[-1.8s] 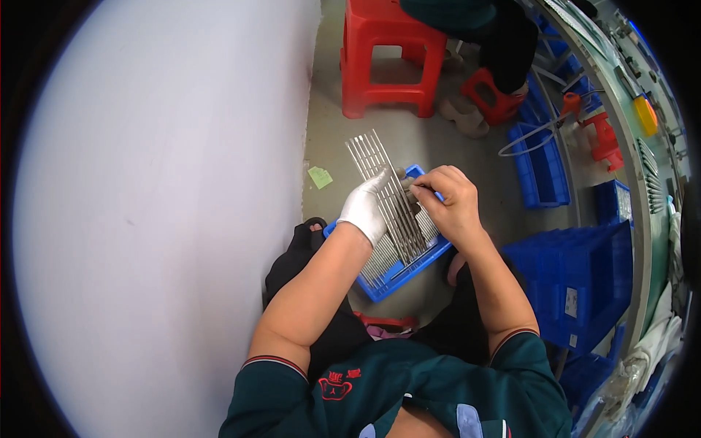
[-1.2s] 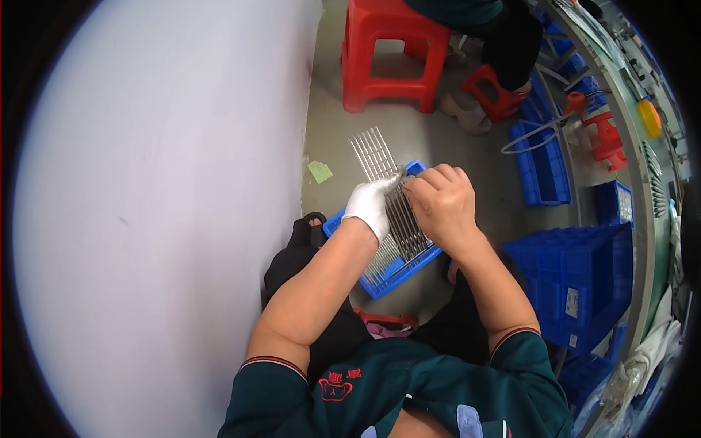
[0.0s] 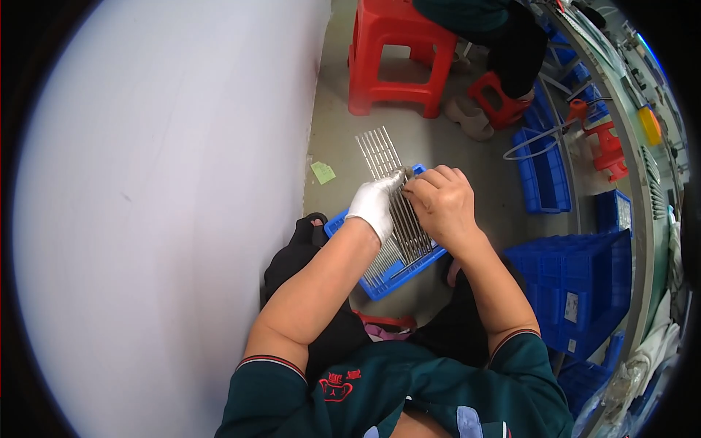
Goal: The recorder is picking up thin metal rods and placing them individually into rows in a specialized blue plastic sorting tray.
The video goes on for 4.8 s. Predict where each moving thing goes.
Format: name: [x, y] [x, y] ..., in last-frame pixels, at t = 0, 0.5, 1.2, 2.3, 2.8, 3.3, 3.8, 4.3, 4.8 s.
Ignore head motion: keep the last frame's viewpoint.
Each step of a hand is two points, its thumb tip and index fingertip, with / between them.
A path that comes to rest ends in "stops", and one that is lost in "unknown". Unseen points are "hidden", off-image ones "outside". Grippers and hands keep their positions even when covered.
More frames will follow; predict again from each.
left hand: [396, 171]/[405, 169] [394, 169]/[406, 169] [394, 169]/[407, 169] [392, 168]/[406, 168] [390, 166]/[405, 168] [386, 168]/[398, 168] [385, 172]/[399, 170] [385, 166]/[400, 169] [383, 166]/[400, 168]
right hand: [413, 193]/[415, 190] [416, 188]/[419, 183] [414, 190]/[415, 185] [403, 198]/[404, 195] [402, 194]/[405, 189] [400, 200]/[401, 196] [396, 204]/[399, 201] [399, 198]/[402, 195] [393, 203]/[395, 200]

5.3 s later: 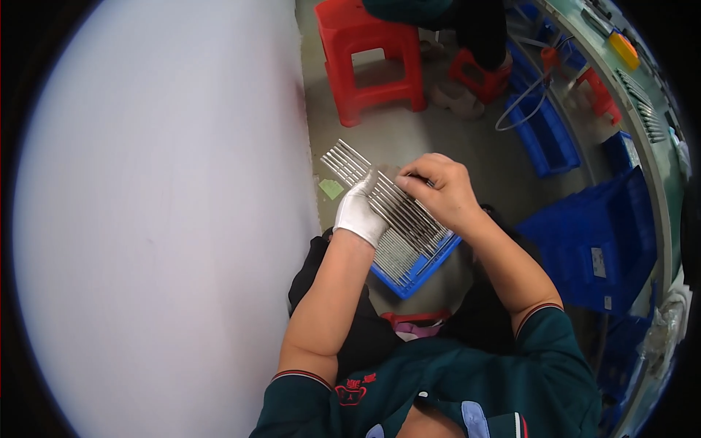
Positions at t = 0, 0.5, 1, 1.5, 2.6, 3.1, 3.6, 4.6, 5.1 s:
right hand: [404, 181]/[405, 176] [412, 195]/[413, 189] [412, 202]/[409, 198] [411, 194]/[413, 191] [406, 197]/[407, 194] [404, 196]/[406, 196] [400, 198]/[400, 194] [393, 200]/[394, 196] [390, 210]/[391, 206]

